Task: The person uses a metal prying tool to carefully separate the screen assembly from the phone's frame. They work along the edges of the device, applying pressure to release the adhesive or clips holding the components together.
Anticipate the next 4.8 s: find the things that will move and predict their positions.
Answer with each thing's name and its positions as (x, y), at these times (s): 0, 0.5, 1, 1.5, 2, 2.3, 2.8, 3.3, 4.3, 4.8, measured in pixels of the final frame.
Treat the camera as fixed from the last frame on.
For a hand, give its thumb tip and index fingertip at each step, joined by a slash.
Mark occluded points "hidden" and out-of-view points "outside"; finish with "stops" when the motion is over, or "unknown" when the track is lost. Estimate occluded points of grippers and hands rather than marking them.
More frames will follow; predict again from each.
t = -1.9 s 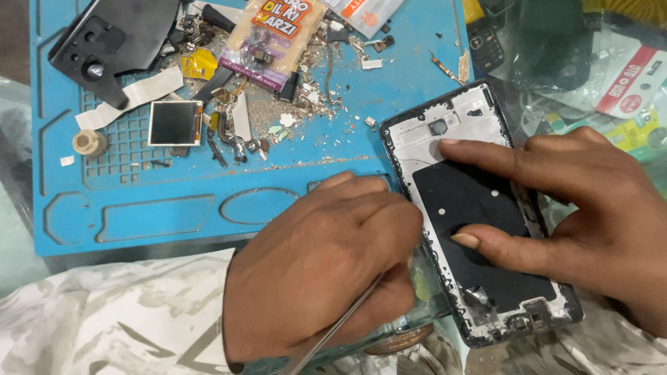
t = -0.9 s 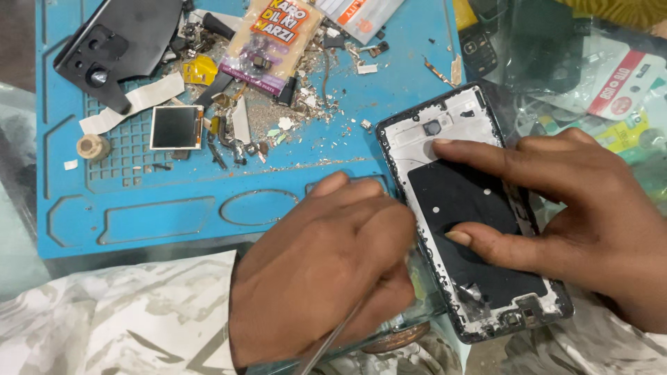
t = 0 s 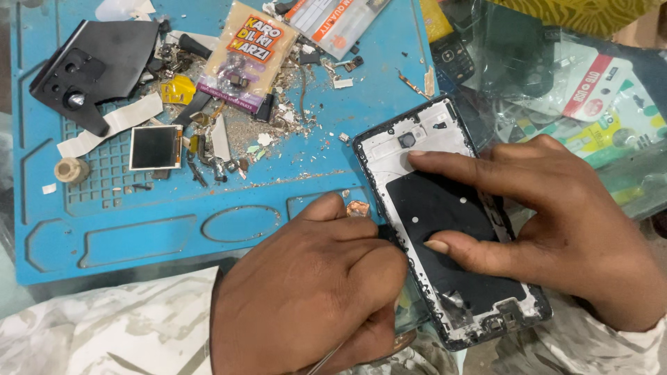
metal tweezers: (329, 355) (327, 346) (322, 354) (329, 346) (322, 366) (333, 338) (314, 365) (322, 353) (323, 326) (327, 343)
left hand: (375, 323)/(361, 305) (378, 295)/(362, 272) (376, 285)/(360, 272) (375, 302)/(360, 282) (376, 292)/(364, 274) (372, 310)/(359, 289) (376, 308)/(363, 291) (375, 314)/(365, 296) (375, 305)/(360, 281) (374, 311)/(359, 291)
right hand: (441, 249)/(419, 157) (442, 247)/(421, 156) (441, 253)/(423, 161) (442, 266)/(423, 160) (437, 259)/(419, 152) (438, 257)/(423, 153) (440, 258)/(424, 150) (439, 257)/(425, 152) (436, 258)/(424, 152) (432, 258)/(419, 150)

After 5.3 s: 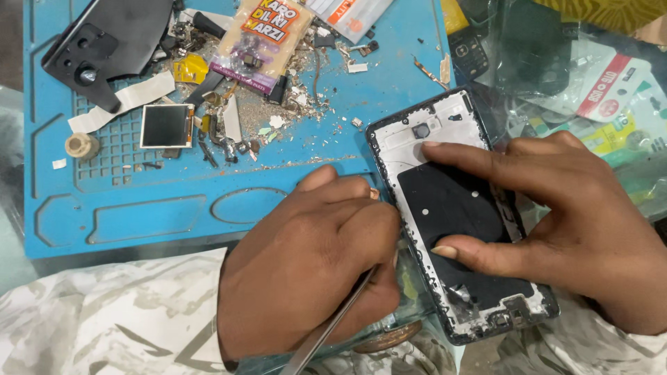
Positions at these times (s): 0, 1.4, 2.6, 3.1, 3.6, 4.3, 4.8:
metal tweezers: (338, 316) (334, 309) (329, 311) (329, 327) (330, 318) (325, 338) (329, 346)
left hand: (384, 290)/(368, 269) (377, 290)/(372, 271) (383, 280)/(373, 269) (389, 290)/(397, 260) (381, 284)/(383, 257) (398, 293)/(395, 262) (386, 299)/(392, 275)
right hand: (447, 254)/(432, 151) (453, 251)/(440, 145) (453, 248)/(444, 144) (453, 249)/(444, 145) (457, 248)/(448, 144) (448, 246)/(441, 139) (445, 244)/(437, 137)

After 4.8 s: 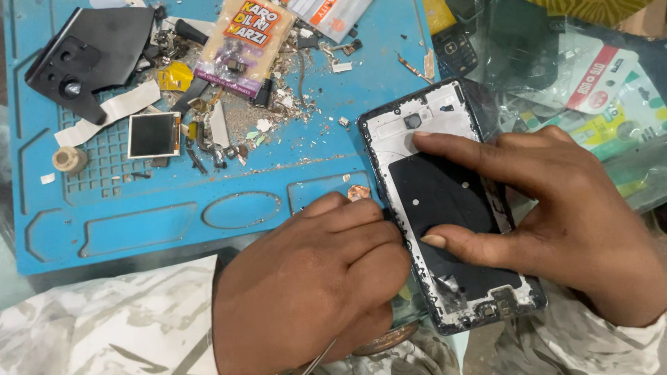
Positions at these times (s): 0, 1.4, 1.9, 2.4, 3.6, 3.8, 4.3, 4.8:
metal tweezers: (323, 353) (324, 368) (322, 349) (324, 351) (333, 331) (333, 328) (326, 339) (321, 356)
left hand: (379, 304)/(383, 279) (383, 299)/(387, 266) (382, 303)/(380, 276) (389, 306)/(396, 265) (371, 292)/(373, 270) (375, 299)/(373, 277) (374, 294)/(381, 263) (381, 299)/(388, 260)

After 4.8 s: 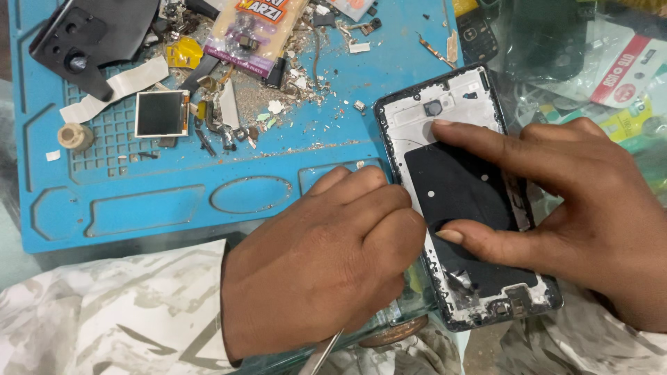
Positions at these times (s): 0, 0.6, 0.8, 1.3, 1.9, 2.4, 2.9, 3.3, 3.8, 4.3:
metal tweezers: (330, 344) (336, 348) (333, 346) (335, 336) (331, 337) (328, 327) (331, 331) (335, 329) (334, 337) (326, 326)
left hand: (393, 288)/(404, 247) (395, 292)/(406, 248) (394, 296)/(403, 254) (398, 278)/(406, 243) (395, 286)/(413, 248) (394, 277)/(402, 244) (395, 285)/(407, 252) (397, 274)/(407, 242) (394, 276)/(408, 244) (392, 282)/(405, 249)

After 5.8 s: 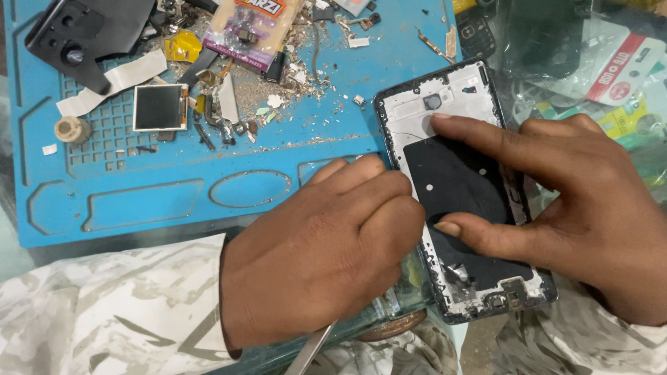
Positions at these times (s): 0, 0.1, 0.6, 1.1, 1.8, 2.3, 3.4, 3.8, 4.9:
metal tweezers: (320, 336) (315, 331) (271, 296) (278, 311) (264, 283) (378, 280) (331, 287) (332, 292) (323, 316)
left hand: (390, 276)/(401, 238) (387, 270)/(398, 230) (323, 265)/(305, 235) (307, 283)/(289, 269) (331, 267)/(336, 236) (439, 258)/(459, 231) (380, 268)/(367, 242) (390, 279)/(370, 252) (383, 269)/(373, 247)
right hand: (451, 235)/(446, 123) (449, 235)/(446, 121) (455, 233)/(445, 123) (463, 235)/(456, 124) (455, 227)/(448, 138) (456, 214)/(453, 178) (467, 206)/(482, 168) (459, 224)/(450, 132) (462, 229)/(449, 131)

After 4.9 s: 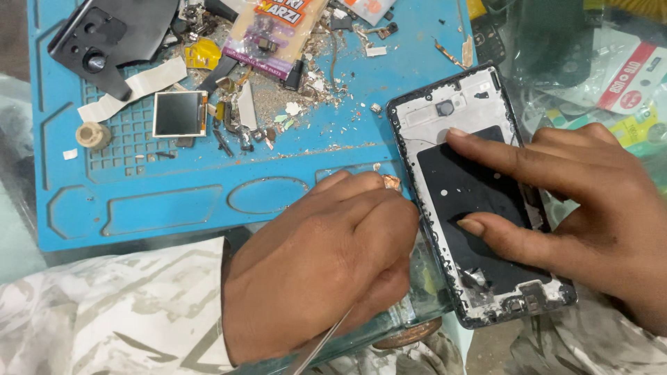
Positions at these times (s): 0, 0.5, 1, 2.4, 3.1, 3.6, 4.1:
left hand: (397, 276)/(388, 255) (397, 280)/(385, 261) (393, 274)/(388, 248) (401, 289)/(387, 268) (398, 288)/(379, 267) (397, 292)/(376, 274) (398, 292)/(380, 273)

